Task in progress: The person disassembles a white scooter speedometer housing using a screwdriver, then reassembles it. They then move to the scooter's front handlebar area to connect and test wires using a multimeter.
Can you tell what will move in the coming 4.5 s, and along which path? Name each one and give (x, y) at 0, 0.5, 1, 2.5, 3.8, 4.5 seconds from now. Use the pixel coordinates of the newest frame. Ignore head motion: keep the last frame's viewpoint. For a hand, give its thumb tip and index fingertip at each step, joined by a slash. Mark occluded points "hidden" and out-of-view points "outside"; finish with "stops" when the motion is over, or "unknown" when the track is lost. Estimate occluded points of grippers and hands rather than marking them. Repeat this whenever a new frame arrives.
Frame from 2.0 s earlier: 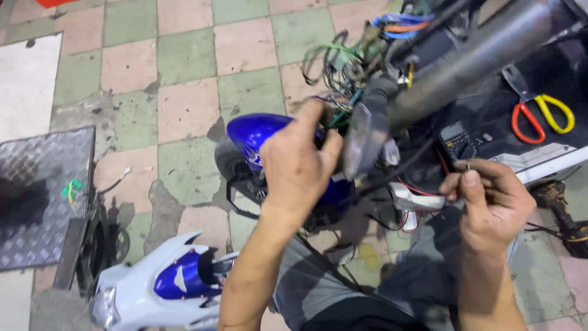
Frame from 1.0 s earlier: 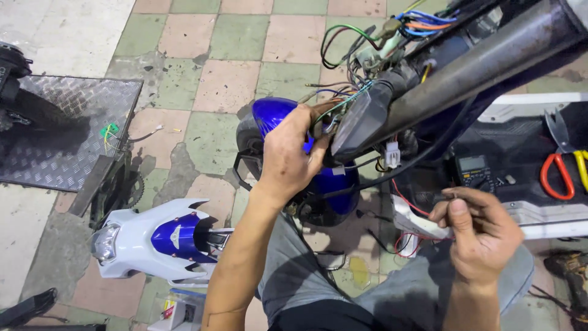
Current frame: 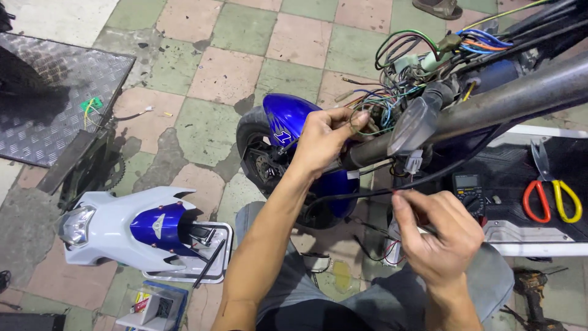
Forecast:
thin red wire: (397, 190) (373, 165) hidden hidden (429, 202) (424, 202)
left hand: (368, 119)/(367, 125) (373, 135)/(376, 116) (371, 135)/(369, 118) (371, 136)/(365, 119) (373, 236)/(361, 238) (372, 253)/(380, 242)
right hand: (399, 195)/(402, 198) (378, 170)/(382, 172) (372, 143)/(372, 158) (366, 135)/(366, 148) (387, 244)/(387, 247) (392, 250)/(390, 243)

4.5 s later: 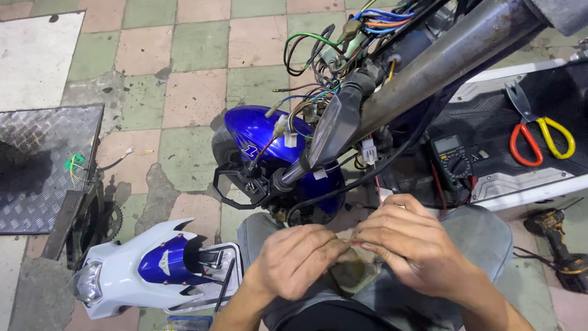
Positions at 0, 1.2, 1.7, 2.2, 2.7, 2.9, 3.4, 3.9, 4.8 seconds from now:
thin red wire: (379, 189) hidden hidden hidden hidden hidden hidden hidden (318, 172)
wire bundle with white connector: (300, 112) (299, 116) (289, 111) (289, 113) (284, 112) (283, 111) (286, 112) (301, 112) (300, 114)
left hand: (333, 257)/(343, 242) (316, 136)/(314, 119) (318, 129)/(315, 118) (316, 130)/(314, 123) (310, 132)/(309, 124) (307, 132)/(310, 123) (312, 131)/(312, 121) (324, 137)/(321, 109) (320, 126)/(327, 123)
right hand: (358, 246)/(357, 239) (361, 176)/(361, 176) (326, 140)/(331, 144) (325, 137)/(325, 140) (325, 131)/(327, 138) (323, 130)/(324, 139) (326, 132)/(324, 136) (325, 131)/(325, 137) (324, 199)/(331, 184)

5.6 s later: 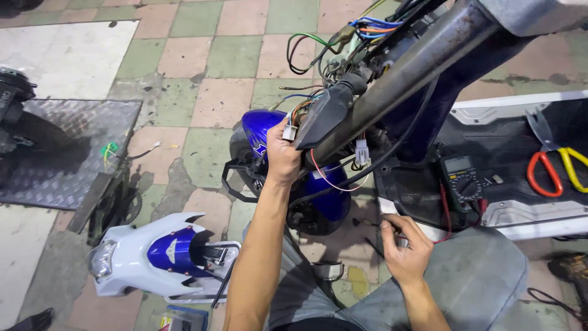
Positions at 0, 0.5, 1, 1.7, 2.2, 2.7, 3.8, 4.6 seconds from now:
thin red wire: (331, 184) (338, 186) (361, 179) stops
red multimeter probe: hidden hidden hidden (410, 251) (410, 251) hidden (328, 261) (441, 272)
black multimeter probe: hidden hidden hidden hidden (408, 250) hidden (349, 274) (422, 253)
left hand: (316, 127)/(314, 116) (315, 129)/(313, 116) (318, 131)/(302, 114) (282, 202)/(262, 198) (393, 285)/(392, 275) (423, 299)/(418, 295) outside (318, 283)/(324, 282)
right hand: (387, 221)/(384, 219) (386, 222)/(384, 220) (395, 220)/(392, 218) (475, 235)/(499, 228) (443, 252)/(449, 253) (470, 265)/(470, 264) (353, 295)/(345, 291) (414, 274)/(425, 269)

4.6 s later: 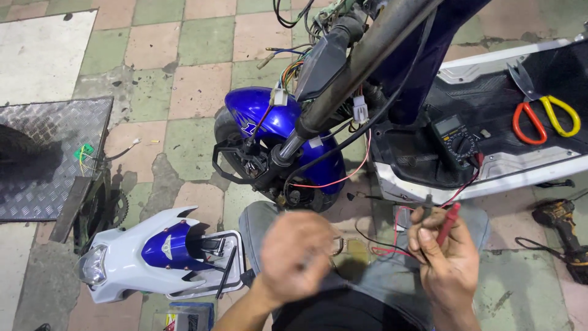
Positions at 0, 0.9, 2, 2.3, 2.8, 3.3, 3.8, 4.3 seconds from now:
thin red wire: (344, 179) (344, 179) (344, 179) (362, 196) (387, 186) (368, 164) (368, 167) (385, 190)
red multimeter probe: (447, 224) (418, 161) (401, 138) (448, 165) (431, 201) (439, 206) hidden hidden
black multimeter probe: (426, 210) (391, 158) (375, 143) (417, 174) (413, 198) (414, 199) hidden hidden
left hand: (330, 250)/(335, 250) (385, 104)/(381, 129) (373, 112)/(371, 122) (325, 186)/(331, 171) (380, 226)/(387, 220) (419, 204)/(420, 196) (423, 210)/(420, 205) (397, 221)/(393, 218)
right hand: (420, 233)/(430, 226) (394, 167)/(402, 160) (391, 150)/(384, 149) (427, 172)/(421, 158) (432, 208)/(423, 188) (418, 212)/(416, 195) (424, 204)/(411, 213) (432, 208)/(422, 211)

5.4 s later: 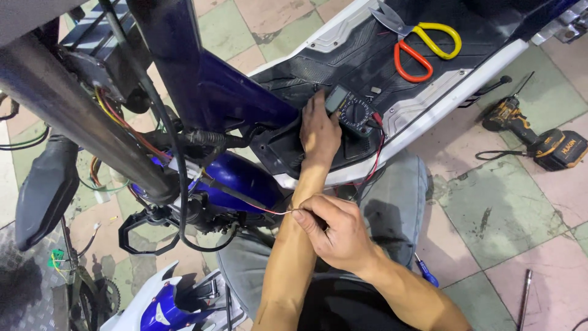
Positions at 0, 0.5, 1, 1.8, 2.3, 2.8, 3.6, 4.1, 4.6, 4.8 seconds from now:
thin red wire: (274, 212) (276, 213) (274, 214) (271, 214) (272, 214) (250, 219) (211, 236) (226, 216) (232, 213) (235, 207)
wire bundle with white connector: (95, 172) (95, 172) (95, 172) (95, 172) (95, 172) (95, 172) (95, 172) (95, 172) (81, 172) (82, 171)
red multimeter probe: hidden hidden hidden hidden hidden (288, 240) (216, 302) (238, 276) (248, 247) (254, 239)
left hand: (335, 114)/(323, 90) (339, 137)/(335, 117) (352, 167)/(351, 148) (352, 167)/(352, 148) (356, 181)/(359, 167) (265, 265)/(248, 242) (185, 306)/(185, 303) (90, 246)/(99, 237) (120, 167)/(118, 154) (117, 166)/(121, 153)
right hand: (296, 212)/(303, 216) (303, 216)/(310, 219) (298, 216)/(306, 219) (294, 218)/(304, 220) (293, 221)/(301, 217) (265, 244)/(257, 228) (199, 302)/(200, 294) (214, 265)/(215, 259) (226, 229)/(229, 224) (234, 223)/(234, 218)

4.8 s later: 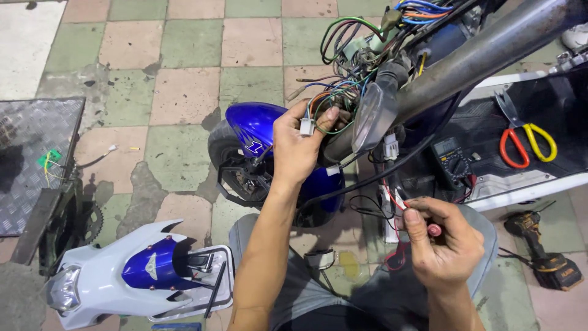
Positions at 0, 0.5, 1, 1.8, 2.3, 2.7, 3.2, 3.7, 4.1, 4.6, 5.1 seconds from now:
red multimeter probe: (434, 230) (425, 232) (426, 232) (435, 231) (441, 235) (446, 233) (442, 234) (428, 238) (409, 234) stops
light blue wire: hidden hidden hidden hidden hidden hidden (359, 163) (341, 168) (345, 165) stops
left hand: (337, 112)/(335, 102) (347, 124)/(341, 107) (329, 137)/(332, 112) (377, 158)/(365, 153) (392, 184)/(359, 155) (384, 176)/(365, 149) (371, 184)/(368, 182) (338, 188)/(340, 178) (343, 189)/(344, 184) (346, 189)/(344, 185) (350, 192)/(348, 187)
right hand: (412, 208)/(413, 204) (406, 211)/(406, 208) (404, 215)/(403, 212) (415, 214)/(415, 209) (420, 218)/(420, 213) (425, 216)/(424, 214) (420, 219)/(421, 215) (400, 225)/(403, 220) (380, 220)/(386, 218) stops

